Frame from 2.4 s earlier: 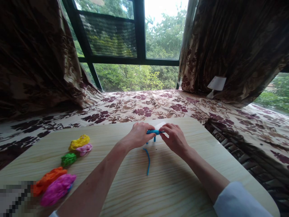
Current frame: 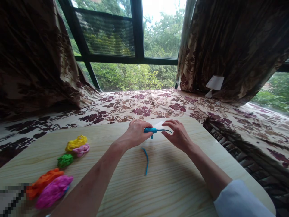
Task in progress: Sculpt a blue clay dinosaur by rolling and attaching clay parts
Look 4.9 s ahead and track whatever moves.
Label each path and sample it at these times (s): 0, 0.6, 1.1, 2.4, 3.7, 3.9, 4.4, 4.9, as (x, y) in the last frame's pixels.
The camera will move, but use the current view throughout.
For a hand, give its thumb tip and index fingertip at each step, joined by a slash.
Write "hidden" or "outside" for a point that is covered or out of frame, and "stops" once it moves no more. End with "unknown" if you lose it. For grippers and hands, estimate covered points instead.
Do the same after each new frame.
blue clay dinosaur: (148, 130) (143, 132) (140, 134) (137, 137) (135, 138) (135, 138) (136, 139) (134, 138)
left hand: (153, 132)/(154, 130) (146, 135)/(148, 131) (140, 136)/(143, 132) (136, 141)/(141, 135) (135, 141)/(138, 136) (136, 141)/(139, 136) (136, 142)/(140, 136) (134, 141)/(137, 135)
right hand: (163, 132)/(162, 127) (163, 135)/(161, 131) (164, 131)/(159, 130) (161, 131)/(156, 130) (163, 135)/(157, 125) (164, 133)/(160, 124) (163, 134)/(159, 133) (163, 133)/(157, 132)

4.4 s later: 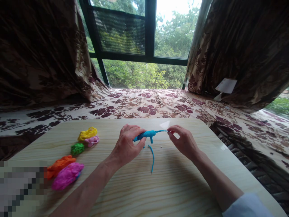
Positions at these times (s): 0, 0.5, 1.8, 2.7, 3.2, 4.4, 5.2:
blue clay dinosaur: (144, 135) (142, 133) (141, 133) (143, 134) (144, 135) (137, 136) (136, 136)
left hand: (145, 138)/(148, 133) (142, 137)/(145, 132) (140, 136)/(143, 131) (143, 138)/(146, 133) (143, 138)/(147, 133) (161, 137)/(163, 138) (161, 135)/(162, 137)

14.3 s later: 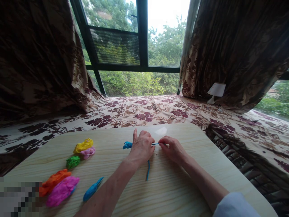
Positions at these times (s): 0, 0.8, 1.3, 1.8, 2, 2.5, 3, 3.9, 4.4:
blue clay dinosaur: (131, 145) (133, 146) (132, 146) (143, 146) stops
left hand: (154, 146)/(156, 145) (157, 144)/(158, 145) (154, 147)/(157, 141) (146, 137)/(145, 138) (145, 143)/(145, 139) (145, 142)/(144, 142) stops

